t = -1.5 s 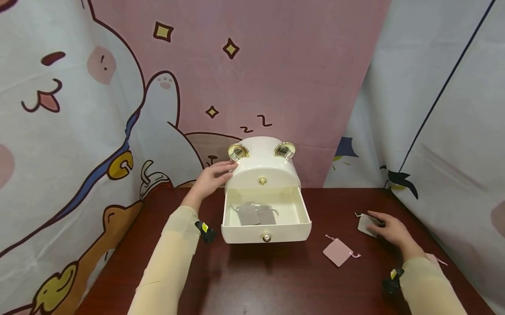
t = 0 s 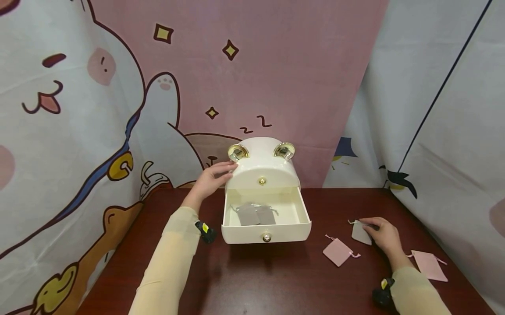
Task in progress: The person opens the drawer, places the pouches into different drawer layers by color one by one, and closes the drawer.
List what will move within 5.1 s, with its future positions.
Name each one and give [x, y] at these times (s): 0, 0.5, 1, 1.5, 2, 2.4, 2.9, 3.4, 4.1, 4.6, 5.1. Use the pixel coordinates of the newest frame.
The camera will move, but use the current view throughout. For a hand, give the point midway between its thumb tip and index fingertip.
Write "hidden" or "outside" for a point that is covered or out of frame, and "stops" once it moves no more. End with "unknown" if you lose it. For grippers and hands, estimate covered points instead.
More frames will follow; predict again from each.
gray drawstring pouch: [361, 232] [360, 231] [348, 213] [329, 199] [306, 195] [287, 205] [283, 213] stops
right hand: [369, 224] [369, 221] [358, 202] [340, 187] [315, 182] [295, 191] [288, 196] [295, 200] [290, 221] [282, 236] [275, 242]

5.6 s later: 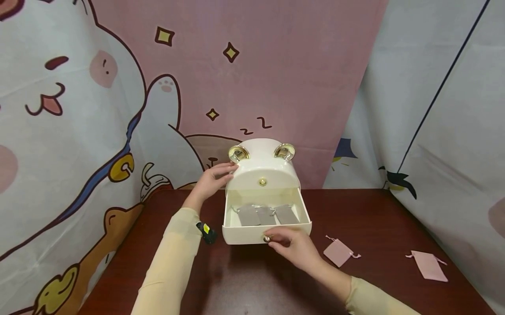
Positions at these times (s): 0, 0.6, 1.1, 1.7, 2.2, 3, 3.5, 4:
cream rectangular drawer with gold knob: [267, 221] [265, 214] [264, 205] [263, 200] stops
right hand: [272, 241] [270, 227] [269, 211] [268, 201] [269, 204] [271, 219] [267, 218] [266, 217]

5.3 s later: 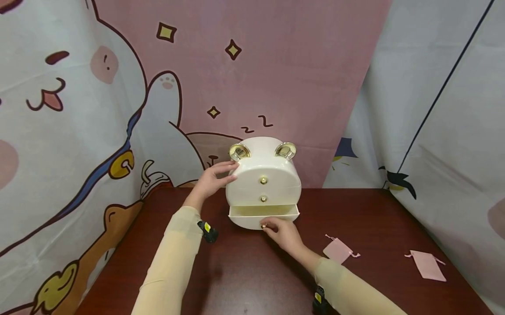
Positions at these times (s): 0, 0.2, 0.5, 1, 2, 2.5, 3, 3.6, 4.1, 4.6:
cream curved drawer with gold knob: [264, 218] [264, 221] [264, 223] [264, 227] [265, 232] stops
right hand: [268, 227] [267, 232] [267, 237] [268, 244] [269, 254] [285, 243] [310, 232] [336, 228] [343, 233] [345, 239]

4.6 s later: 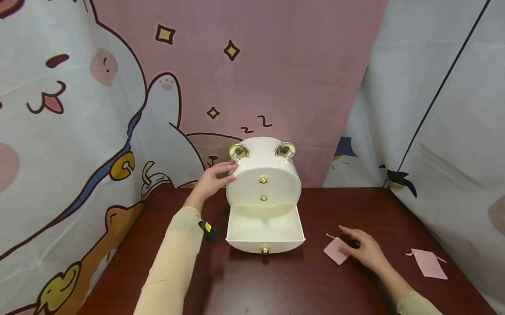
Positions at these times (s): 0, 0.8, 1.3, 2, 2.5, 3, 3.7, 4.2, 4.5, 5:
pink drawstring pouch: [338, 251] [338, 250] [340, 252] [335, 239] [324, 222] [306, 214] [275, 219] [265, 221] [265, 231] [265, 231]
right hand: [346, 238] [346, 243] [346, 242] [346, 230] [338, 213] [319, 203] [283, 208] [271, 209] [271, 210] [297, 214]

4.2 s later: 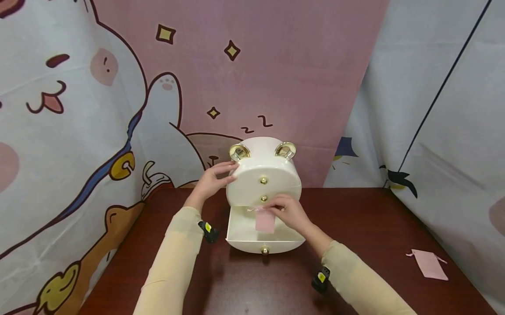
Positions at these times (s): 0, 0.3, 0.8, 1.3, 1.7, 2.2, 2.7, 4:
right hand: [271, 209] [271, 210] [297, 214] [334, 222] [356, 229] [381, 234] [412, 238] [428, 249]

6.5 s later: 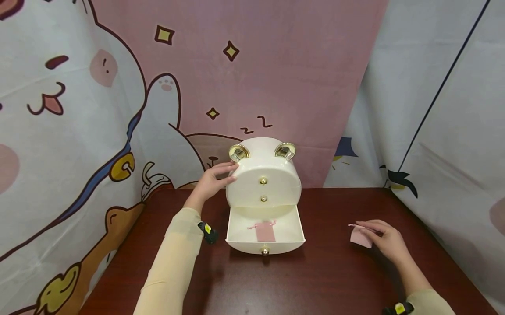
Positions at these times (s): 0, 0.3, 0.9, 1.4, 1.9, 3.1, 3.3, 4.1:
pink drawstring pouch: [363, 236] [342, 228] [305, 220] [285, 222] [274, 235] stops
right hand: [366, 227] [345, 220] [307, 212] [286, 213] [281, 215] [276, 244] [277, 250] [269, 256]

